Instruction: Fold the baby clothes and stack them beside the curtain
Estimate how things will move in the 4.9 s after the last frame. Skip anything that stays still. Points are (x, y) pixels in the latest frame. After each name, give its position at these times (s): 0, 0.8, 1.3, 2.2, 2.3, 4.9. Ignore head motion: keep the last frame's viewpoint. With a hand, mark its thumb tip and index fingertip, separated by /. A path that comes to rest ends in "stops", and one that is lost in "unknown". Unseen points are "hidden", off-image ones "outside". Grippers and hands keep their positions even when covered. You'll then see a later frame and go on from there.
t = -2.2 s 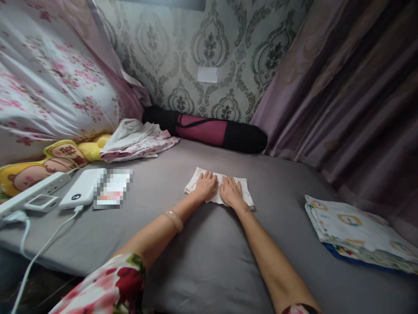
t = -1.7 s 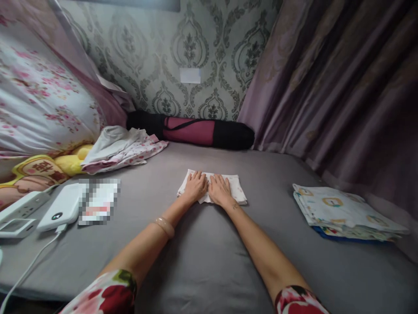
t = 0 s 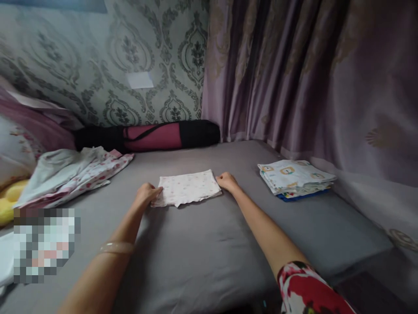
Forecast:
folded white baby garment: (187, 188) (187, 190) (219, 181) (304, 164) (306, 164) hidden
left hand: (162, 189)/(158, 195) (164, 187)/(160, 184) (193, 164)/(193, 161) (278, 160)/(279, 153) (281, 162)/(281, 154) (136, 188)/(137, 186)
right hand: (217, 178)/(218, 182) (211, 182)/(211, 181) (232, 172)/(232, 172) (321, 159)/(319, 157) (325, 159)/(321, 157) (215, 174)/(212, 166)

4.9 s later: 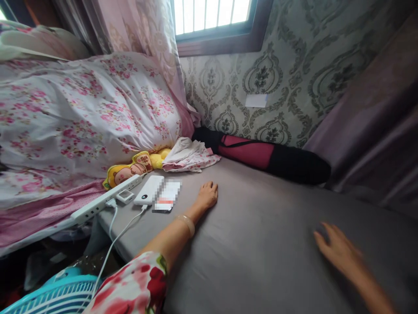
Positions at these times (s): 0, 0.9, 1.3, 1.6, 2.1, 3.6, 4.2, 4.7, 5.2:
pink patterned long-sleeve baby shirt: (199, 160) (199, 160) (199, 160) (199, 160) (207, 158) (247, 187) (277, 210) (250, 202) (255, 205)
left hand: (217, 189)/(218, 187) (217, 190)/(217, 189) (194, 169)/(195, 166) (182, 166)/(180, 166) (204, 154)/(206, 155) (241, 171)/(238, 175) (269, 185)/(265, 190) (255, 183)/(254, 182) (255, 190)/(251, 194)
right hand: (306, 228)/(303, 215) (229, 209)/(232, 201) (229, 210)/(232, 201) (229, 209)/(233, 201) (229, 210)/(233, 201) (289, 189)/(281, 183) (325, 185)/(319, 176) (265, 194)/(265, 194) (273, 189)/(271, 190)

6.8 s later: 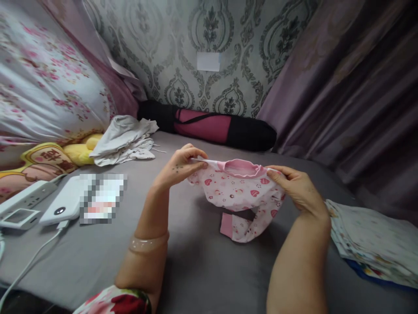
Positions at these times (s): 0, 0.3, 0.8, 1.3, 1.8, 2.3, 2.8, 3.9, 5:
pink patterned long-sleeve baby shirt: (236, 189) (237, 191) (235, 185) (246, 148) (245, 148) (251, 160) (246, 208) (214, 206) (210, 200)
left hand: (209, 163)/(208, 160) (215, 166)/(213, 167) (212, 155)/(209, 156) (206, 94)/(206, 100) (215, 102)/(216, 108) (210, 105)/(211, 101) (194, 79)/(189, 88) (203, 157)/(201, 159) (187, 165)/(184, 157)
right hand: (267, 171)/(265, 168) (266, 171)/(262, 170) (268, 167)/(264, 172) (311, 112)/(298, 118) (316, 114)/(308, 118) (332, 125)/(325, 119) (383, 126)/(354, 126) (244, 166)/(244, 167) (223, 173)/(225, 164)

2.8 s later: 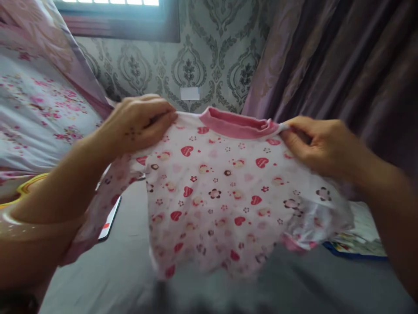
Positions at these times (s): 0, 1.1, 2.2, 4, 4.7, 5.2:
pink patterned long-sleeve baby shirt: (219, 196) (207, 220) (202, 212) (218, 206) (214, 208) (215, 209)
left hand: (175, 119)/(173, 122) (193, 171)/(191, 174) (178, 179)/(175, 173) unknown
right hand: (282, 134)/(275, 136) (230, 175)/(231, 176) (212, 183)/(213, 175) (189, 175)/(188, 173) (182, 178)/(184, 173) (183, 178)/(184, 172)

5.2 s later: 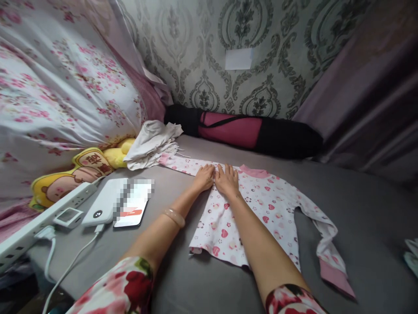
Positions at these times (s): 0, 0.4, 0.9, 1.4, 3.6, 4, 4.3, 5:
pink patterned long-sleeve baby shirt: (250, 214) (248, 214) (232, 212) (233, 209) (237, 212) (229, 208) (227, 209) (231, 210)
left hand: (214, 172)/(216, 168) (191, 168)/(190, 162) (194, 169)/(188, 164) (195, 170)/(189, 168) unknown
right hand: (217, 172)/(219, 165) (217, 172)/(219, 165) (238, 181)/(235, 173) (337, 223)/(341, 230) (299, 239)/(288, 233) outside/(416, 219) (390, 233)/(382, 224) (366, 222)/(368, 219)

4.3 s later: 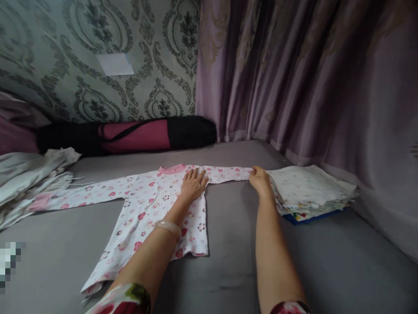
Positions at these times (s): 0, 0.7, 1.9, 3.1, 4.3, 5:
pink patterned long-sleeve baby shirt: (159, 214) (164, 212) (159, 215) (161, 214) (168, 206) (166, 208)
left hand: (206, 179)/(204, 171) (199, 166)/(202, 165) (202, 166)/(200, 167) (211, 174)/(206, 168) (205, 244)/(206, 248) (210, 241)/(212, 248)
right hand: (252, 172)/(251, 169) (244, 171)/(247, 169) (244, 176)/(251, 173) (241, 170)/(242, 166) (211, 186)/(205, 182) (215, 180)/(210, 180)

